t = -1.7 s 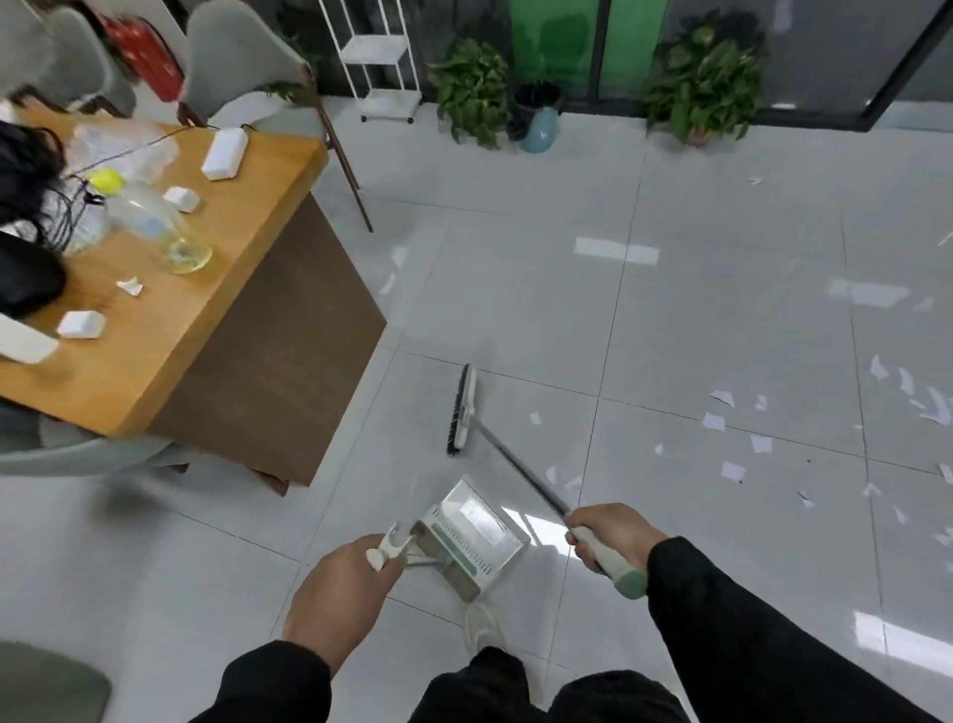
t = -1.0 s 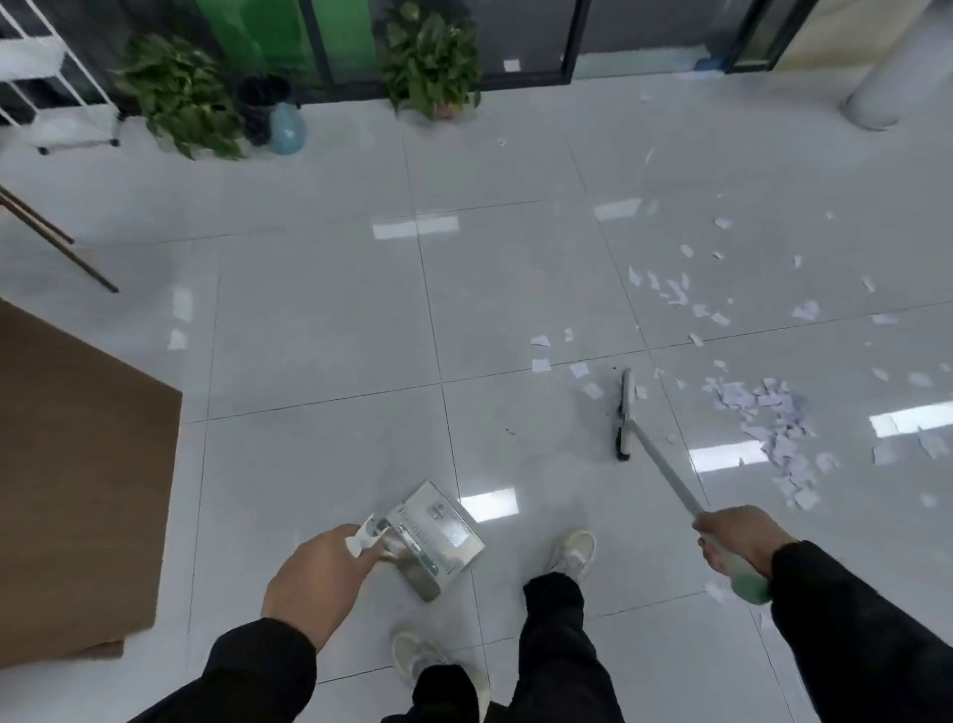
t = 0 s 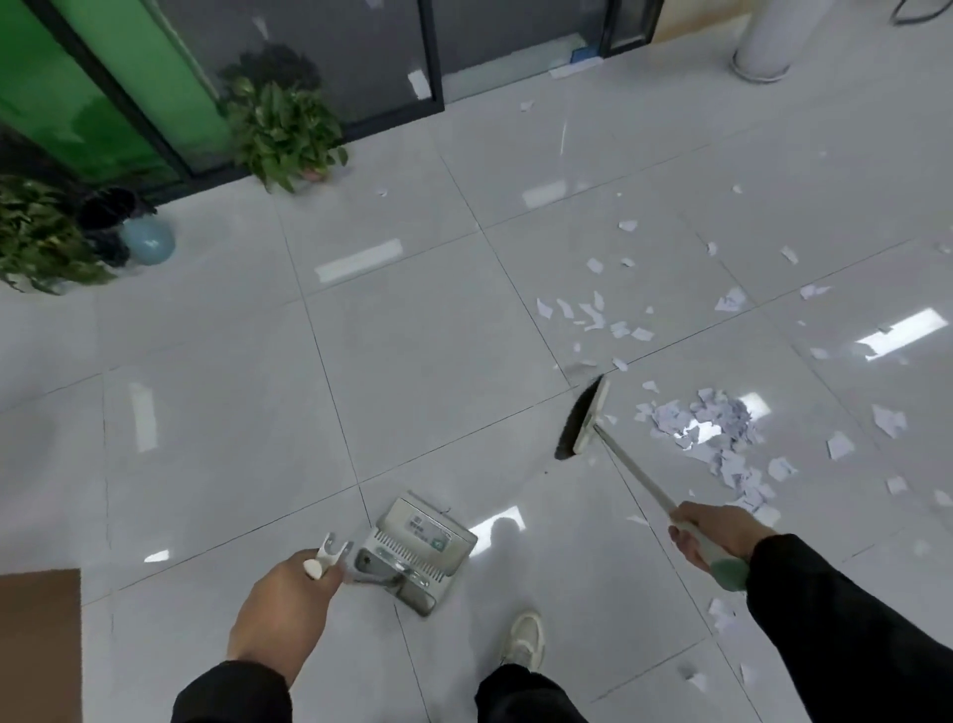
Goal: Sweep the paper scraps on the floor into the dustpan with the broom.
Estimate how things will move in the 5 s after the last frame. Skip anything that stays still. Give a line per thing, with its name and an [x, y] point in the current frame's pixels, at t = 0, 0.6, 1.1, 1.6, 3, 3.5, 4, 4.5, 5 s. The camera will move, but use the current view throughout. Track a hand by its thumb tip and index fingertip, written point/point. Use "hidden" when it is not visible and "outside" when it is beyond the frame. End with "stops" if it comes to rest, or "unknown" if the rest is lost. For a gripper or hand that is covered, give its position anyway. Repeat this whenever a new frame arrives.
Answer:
broom with green-tipped handle: [634, 471] [435, 504] [504, 542] [712, 468] [737, 466] [677, 494] [679, 348] [620, 395] [416, 460]
long-handled dustpan: [412, 553] [293, 527] [299, 514] [504, 441] [626, 374] [621, 346] [590, 281] [543, 280] [473, 279]
white paper scraps: [715, 426] [713, 436] [713, 436] [713, 436] [769, 367] [769, 339] [728, 363] [698, 402] [698, 402]
left hand: [342, 556]/[334, 591] [229, 497]/[209, 523] [276, 481]/[264, 492] [474, 404]/[457, 411] [614, 327]/[603, 325] [626, 316]/[621, 313] [578, 252]/[556, 256] [534, 255]/[520, 260] [459, 255]/[442, 256]
right hand: [673, 521]/[674, 530] [484, 574]/[484, 586] [568, 619]/[566, 635] [750, 551]/[750, 564] [682, 467]/[685, 470] [607, 465]/[609, 468] [629, 352]/[640, 354] [552, 412]/[562, 415] [361, 461]/[360, 464]

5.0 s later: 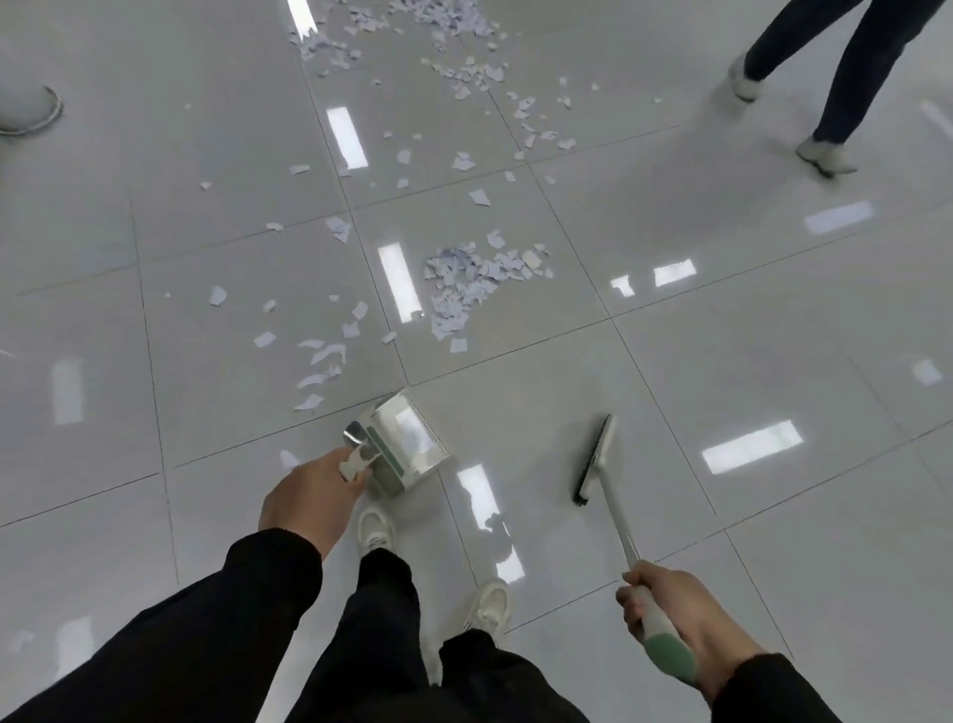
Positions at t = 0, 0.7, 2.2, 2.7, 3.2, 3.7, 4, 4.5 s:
broom with green-tipped handle: [618, 519] [305, 312] [247, 387] [296, 240] [270, 288] [428, 190] [450, 103] [337, 91]
long-handled dustpan: [396, 444] [172, 399] [172, 506] [190, 410] [209, 404] [334, 313] [377, 235] [296, 181]
white paper scraps: [468, 282] [414, 259] [327, 223] [314, 216] [306, 201] [415, 159] [457, 155] [417, 116]
left hand: [359, 459]/[352, 484] [115, 401]/[111, 426] [122, 566]/[160, 577] [144, 470]/[177, 483] [172, 436]/[188, 452] [310, 339]/[334, 357] [344, 260]/[367, 277] [256, 210]/[275, 232]
right hand: [625, 587]/[633, 586] [294, 344]/[300, 339] [314, 360]/[313, 357] [356, 230]/[355, 225] [343, 267]/[345, 269] [486, 160]/[489, 162] [499, 91]/[504, 92] [386, 88]/[390, 98]

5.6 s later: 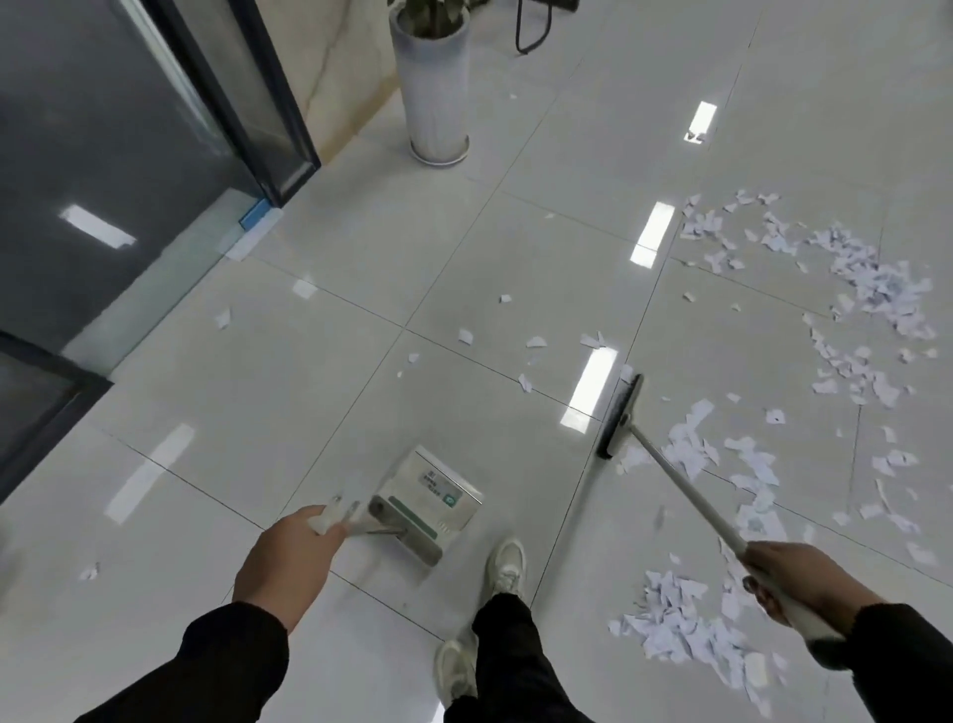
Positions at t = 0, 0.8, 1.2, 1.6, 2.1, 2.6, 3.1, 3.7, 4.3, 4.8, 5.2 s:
broom with green-tipped handle: [688, 490] [278, 295] [118, 269] [227, 278] [519, 341] [628, 311] [472, 209] [701, 267] [702, 107] [579, 59] [684, 95]
long-handled dustpan: [423, 505] [202, 357] [80, 314] [125, 291] [326, 309] [427, 297] [417, 206] [549, 186] [617, 90] [550, 33] [595, 29]
white paper scraps: [730, 470] [460, 264] [460, 264] [460, 264] [460, 264] [692, 289] [698, 159] [778, 147] [861, 294] stops
left hand: [351, 504]/[342, 541] [117, 355]/[115, 391] outside [53, 298]/[56, 323] [272, 296]/[264, 319] [363, 269]/[356, 293] [377, 194]/[371, 215] [522, 162]/[509, 173] [584, 61]/[566, 77] [528, 15]/[515, 27] [582, 10]/[571, 19]
right hand: [752, 568]/[747, 581] [321, 331]/[320, 332] [152, 296]/[150, 296] [255, 309]/[254, 316] [560, 382]/[555, 389] [657, 366]/[652, 366] [495, 245]/[490, 248] [708, 301]/[704, 305] [713, 142]/[707, 146] [591, 84]/[589, 83] [697, 111]/[690, 117]

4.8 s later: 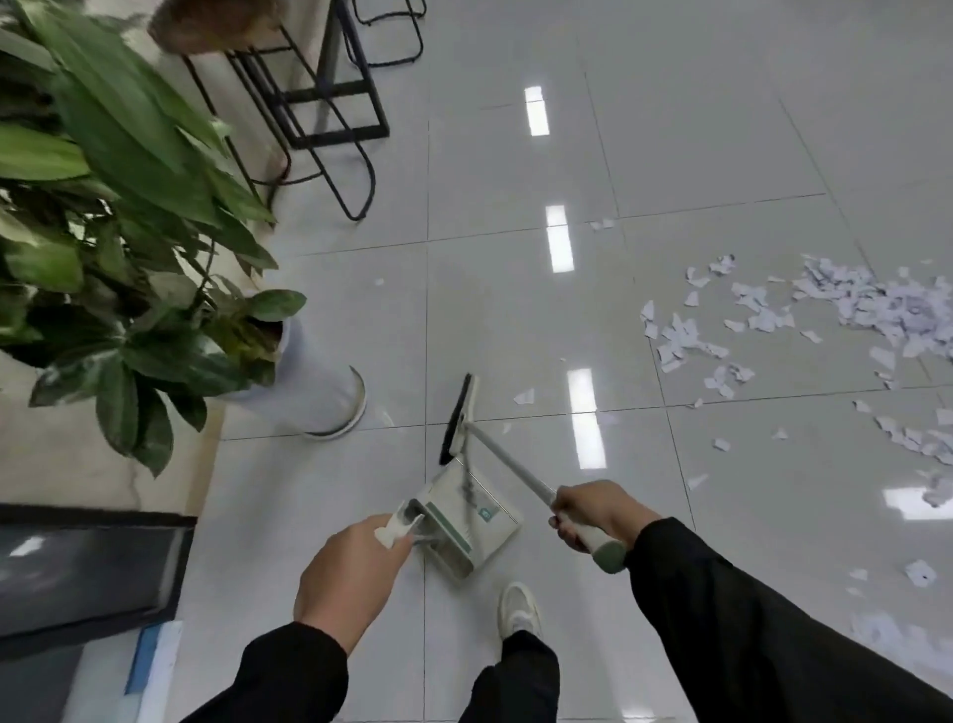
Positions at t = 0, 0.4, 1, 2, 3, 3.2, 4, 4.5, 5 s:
broom with green-tipped handle: [512, 464] [714, 456] [817, 313] [378, 170] [767, 131] [837, 144] [756, 83] [843, 77] [813, 77]
long-handled dustpan: [463, 519] [530, 460] [586, 315] [374, 189] [623, 62] [664, 49] outside outside [897, 12]
white paper scraps: [871, 310] [871, 310] [871, 310] [871, 310] [877, 65] [913, 68] [867, 360] stops
left hand: [409, 521]/[399, 555] [489, 435]/[478, 457] [543, 278]/[528, 305] [343, 193]/[342, 215] [594, 38]/[578, 55] [632, 24]/[615, 38] outside outside outside/[906, 1]
right hand: [561, 514]/[560, 519] [781, 526]/[774, 537] [863, 347]/[853, 362] [408, 189]/[409, 196] [788, 154]/[784, 170] [851, 171]/[843, 179] [751, 94]/[743, 107] [779, 77]/[769, 89] [747, 59]/[747, 54]

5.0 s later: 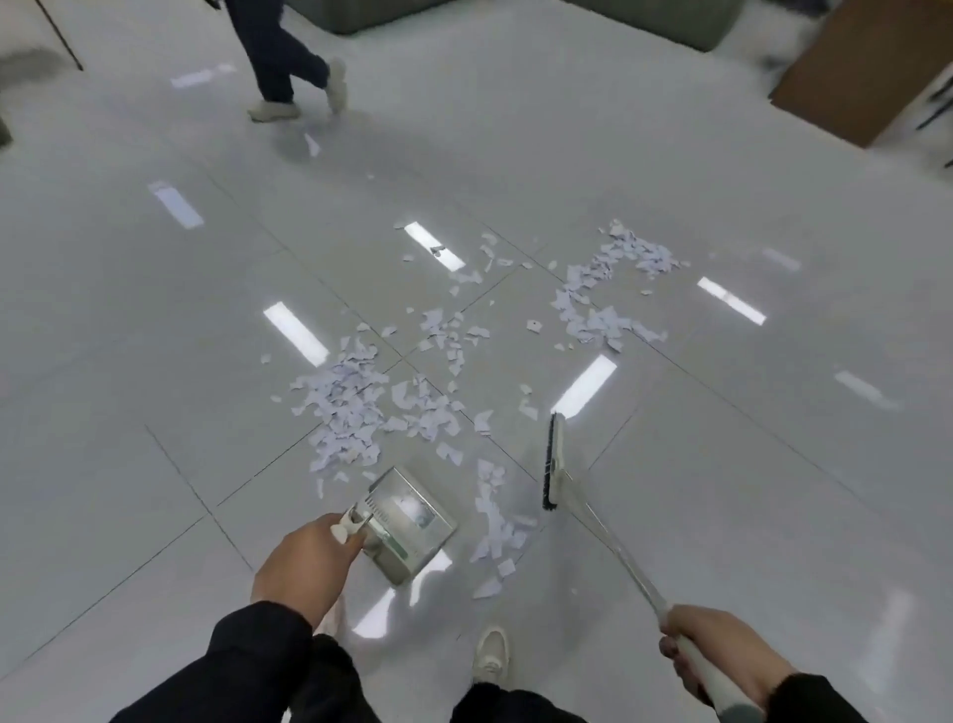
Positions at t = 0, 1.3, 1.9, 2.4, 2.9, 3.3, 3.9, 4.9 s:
broom with green-tipped handle: [610, 544] [415, 418] [552, 416] [537, 289] [543, 361] [473, 487] [561, 376] [460, 318]
long-handled dustpan: [401, 525] [315, 410] [412, 364] [442, 330] [421, 411] [443, 588] [495, 500] [415, 383]
white paper scraps: [372, 407] [372, 407] [372, 407] [396, 349] [393, 388] [393, 388] [407, 372] [392, 376]
left hand: [364, 519]/[359, 527] [286, 393]/[284, 398] [368, 348]/[361, 356] [401, 321]/[393, 334] [376, 424]/[376, 450] [403, 630]/[415, 655] [463, 527]/[473, 543] [370, 400]/[376, 421]
right hand: [666, 637]/[670, 641] [391, 468]/[392, 468] [536, 439]/[536, 437] [540, 313]/[545, 316] [571, 397]/[574, 405] [535, 498]/[540, 501] [619, 378]/[620, 381] [514, 340]/[514, 340]

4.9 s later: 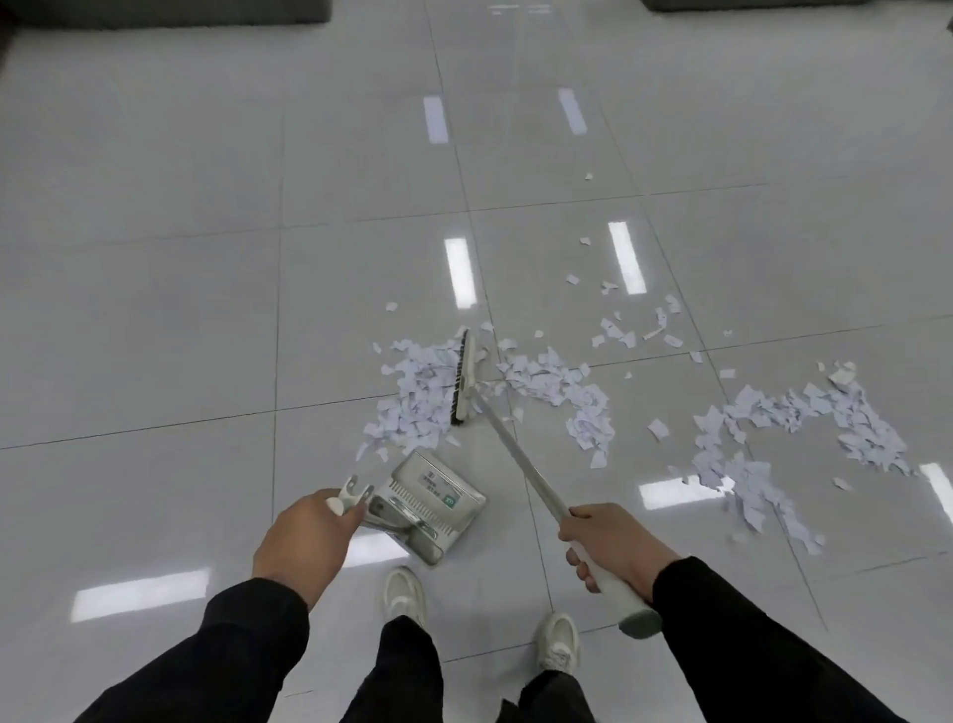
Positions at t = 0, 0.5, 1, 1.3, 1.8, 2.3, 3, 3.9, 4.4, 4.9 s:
broom with green-tipped handle: [524, 464] [348, 459] [520, 434] [775, 516] outside [941, 518] outside outside outside outside
long-handled dustpan: [426, 504] [273, 492] [445, 472] [644, 484] [907, 520] [897, 400] outside outside outside outside
white paper scraps: [499, 388] [499, 388] [499, 388] [499, 388] [499, 388] outside [858, 391] [858, 391] [862, 376] outside
left hand: [365, 495]/[356, 523] [219, 488]/[218, 500] [415, 434]/[402, 450] [633, 437]/[607, 453] [868, 473]/[847, 477] [867, 364]/[853, 369] outside/[941, 308] outside outside outside
right hand: [567, 540]/[567, 540] [380, 504]/[381, 506] [562, 511]/[556, 516] [811, 666]/[782, 646] outside [887, 531]/[886, 527] outside outside outside outside

